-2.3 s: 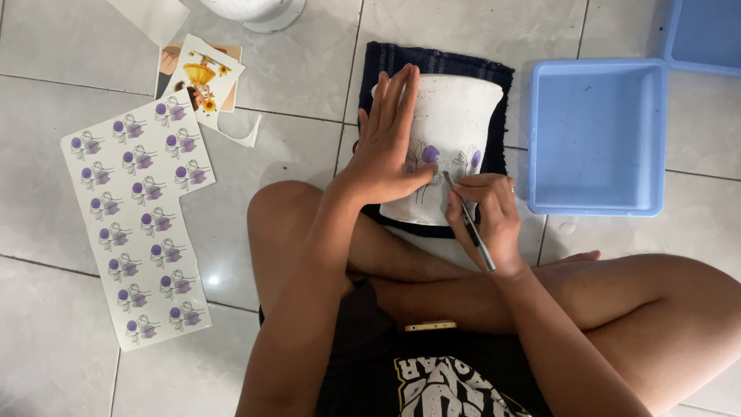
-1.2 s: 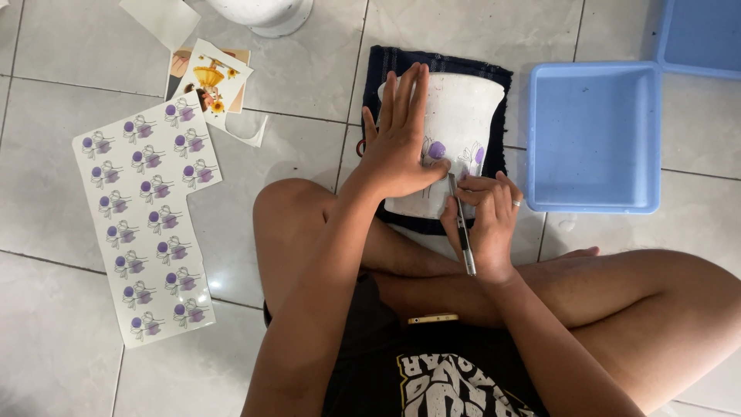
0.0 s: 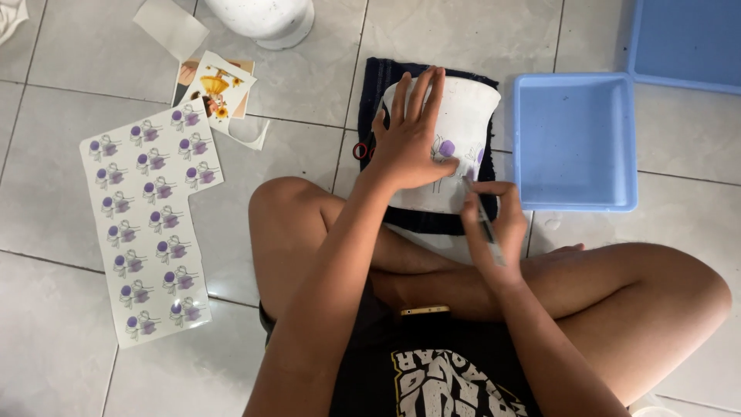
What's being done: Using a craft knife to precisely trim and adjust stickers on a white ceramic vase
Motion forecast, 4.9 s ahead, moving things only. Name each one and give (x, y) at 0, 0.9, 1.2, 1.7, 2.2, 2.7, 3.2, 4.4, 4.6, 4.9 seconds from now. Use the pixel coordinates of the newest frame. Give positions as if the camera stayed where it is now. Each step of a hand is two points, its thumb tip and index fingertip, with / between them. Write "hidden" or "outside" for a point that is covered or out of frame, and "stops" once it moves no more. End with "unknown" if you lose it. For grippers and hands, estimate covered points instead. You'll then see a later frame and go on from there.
silver craft knife: (484, 221) (497, 181) (496, 177) (494, 175) (496, 182) (497, 188) (498, 177) (501, 155) (506, 156) (530, 198)
left hand: (449, 163)/(440, 73) (427, 178)/(425, 77) (425, 178)/(425, 76) (425, 178)/(426, 75) (425, 181)/(424, 76) (425, 180)/(423, 77) (424, 180)/(423, 76) (423, 182)/(426, 79) (423, 182)/(425, 79) (430, 175)/(436, 82)
right hand: (471, 203)/(479, 192) (465, 173)/(470, 176) (462, 174)/(467, 175) (459, 174)/(465, 174) (465, 174)/(473, 178) (469, 178)/(476, 182) (470, 176)/(476, 175) (475, 161)/(479, 162) (485, 158)/(486, 159) (508, 182)/(499, 182)

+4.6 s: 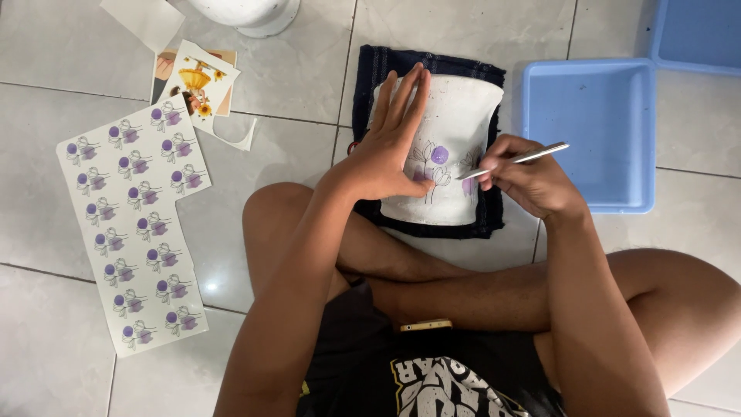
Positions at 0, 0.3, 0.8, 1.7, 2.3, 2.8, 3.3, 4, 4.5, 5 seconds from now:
silver craft knife: (513, 161) (539, 211) (485, 243) (460, 249) (454, 256) (469, 266) (478, 245) (493, 235) (512, 233) (510, 226)
left hand: (422, 187)/(423, 78) (429, 180)/(435, 80) (444, 178)/(454, 80) (444, 178)/(456, 80) (443, 177)/(457, 79) (440, 175)/(451, 77) (435, 174)/(446, 77) (431, 179)/(434, 74) (452, 194)/(470, 159) (465, 174)/(451, 178)
right hand: (489, 163)/(491, 164) (515, 194)/(505, 192) (471, 230)/(475, 212) (451, 237)/(462, 220) (446, 244)/(456, 228) (458, 251)/(462, 235) (465, 234)/(470, 214) (477, 221)/(480, 205) (499, 222)/(495, 203) (499, 214)/(492, 199)

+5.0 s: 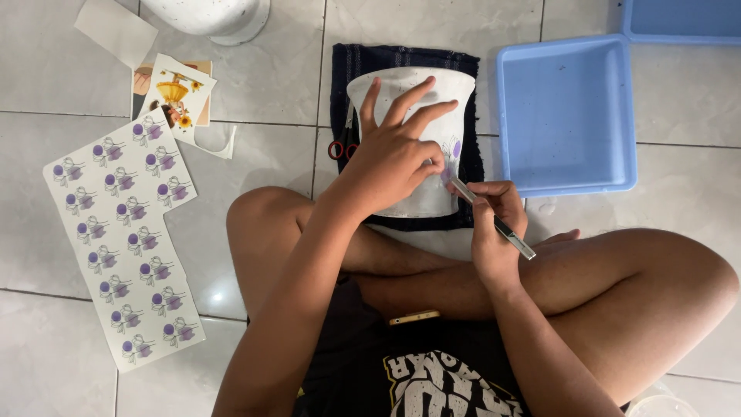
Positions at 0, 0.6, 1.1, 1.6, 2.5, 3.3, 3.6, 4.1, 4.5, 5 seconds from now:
silver craft knife: (491, 217) (486, 213) (477, 205) (484, 198) (504, 190) (614, 43) (603, 41) (588, 35) (596, 23) (597, 38)
left hand: (442, 168)/(429, 172) (431, 137)/(421, 145) (429, 125)/(422, 130) (406, 99)/(415, 93) (341, 151)/(345, 137) outside outside outside outside outside
right hand: (479, 205)/(471, 191) (471, 201)/(467, 186) (457, 194)/(457, 179) (473, 180)/(468, 168) (498, 171)/(488, 160) (602, 17)/(585, 16) (591, 21)/(579, 17) (577, 14)/(563, 12) outside/(569, 3) (593, 18)/(583, 11)

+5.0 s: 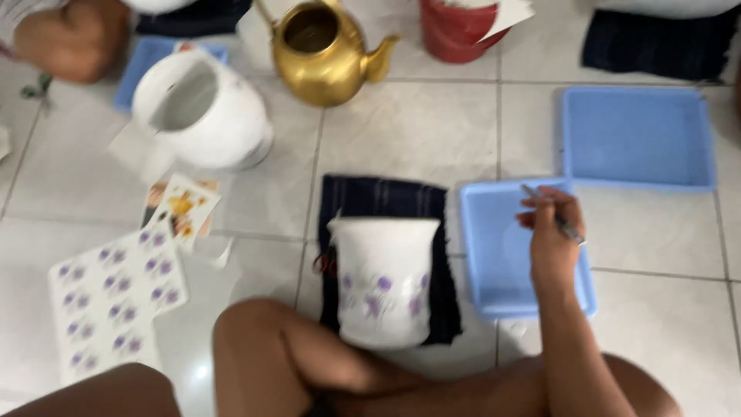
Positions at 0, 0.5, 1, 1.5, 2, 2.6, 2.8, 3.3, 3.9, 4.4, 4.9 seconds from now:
silver craft knife: (555, 215) (516, 260) (487, 301) (491, 303) (496, 294) (499, 301) (466, 343) (393, 348) (391, 349) (389, 348) (399, 334)
white vase with purple flower stickers: (383, 280) (383, 280) (383, 280) (383, 280) (383, 280) (380, 266) (378, 263) (375, 267) (377, 275) (380, 274) (384, 276)
left hand: (256, 5)/outside (230, 172)/(220, 159) (248, 235)/(229, 209) (333, 340)/(325, 302) (398, 361)/(400, 306) (385, 353)/(376, 299) (381, 354)/(366, 296) (376, 352)/(359, 297) (377, 357)/(356, 298) (378, 356)/(357, 299) (379, 351)/(362, 296)
right hand: (549, 201)/(540, 192) (510, 246)/(502, 235) (477, 284)/(470, 272) (485, 289)/(482, 274) (490, 281)/(487, 264) (492, 283)/(487, 270) (452, 320)/(449, 305) (384, 339)/(377, 323) (376, 334)/(363, 322) (377, 334)/(363, 323) (387, 322)/(370, 318)

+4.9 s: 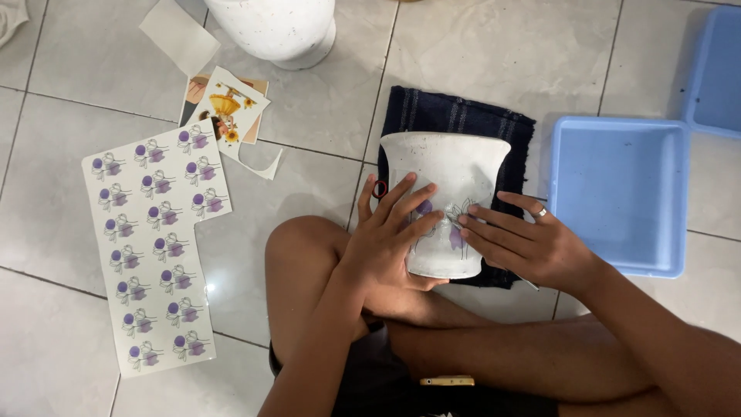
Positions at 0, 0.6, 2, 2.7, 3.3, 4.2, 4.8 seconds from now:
silver craft knife: (494, 250) (500, 235) (505, 259) (468, 278) (459, 284) (511, 247) (509, 242)
white vase with purple flower stickers: (443, 204) (450, 193) (449, 199) (428, 211) (428, 212) (441, 210) (443, 207)
right hand: (480, 237)/(462, 231) (484, 228)/(470, 225) (481, 246)/(473, 229) (461, 258)/(464, 245) (457, 264)/(460, 252) (488, 245)/(481, 231) (488, 244)/(480, 228)

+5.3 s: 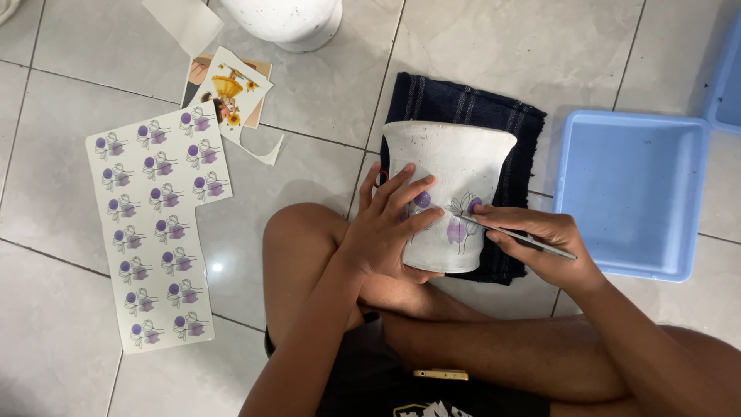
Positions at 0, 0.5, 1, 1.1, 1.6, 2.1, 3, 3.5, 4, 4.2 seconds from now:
silver craft knife: (513, 234) (511, 249) (486, 272) (483, 273) (533, 265) (483, 279) (488, 271) (476, 274) (469, 280) (468, 282)
left hand: (446, 269)/(445, 211) (447, 272)/(447, 210) (444, 269)/(447, 210) (445, 270)/(445, 212) (450, 267)/(465, 218) (458, 265)/(471, 214) (460, 261)/(477, 213) (459, 261)/(479, 215) (455, 256)/(476, 212) (453, 258)/(475, 213)
right hand: (490, 233)/(483, 218) (487, 239)/(481, 223) (469, 247)/(471, 238) (469, 249)/(471, 242) (520, 242)/(532, 219) (477, 261)/(487, 246) (480, 254)/(489, 239) (474, 252)/(489, 241) (465, 257)/(476, 248) (466, 259)/(475, 249)

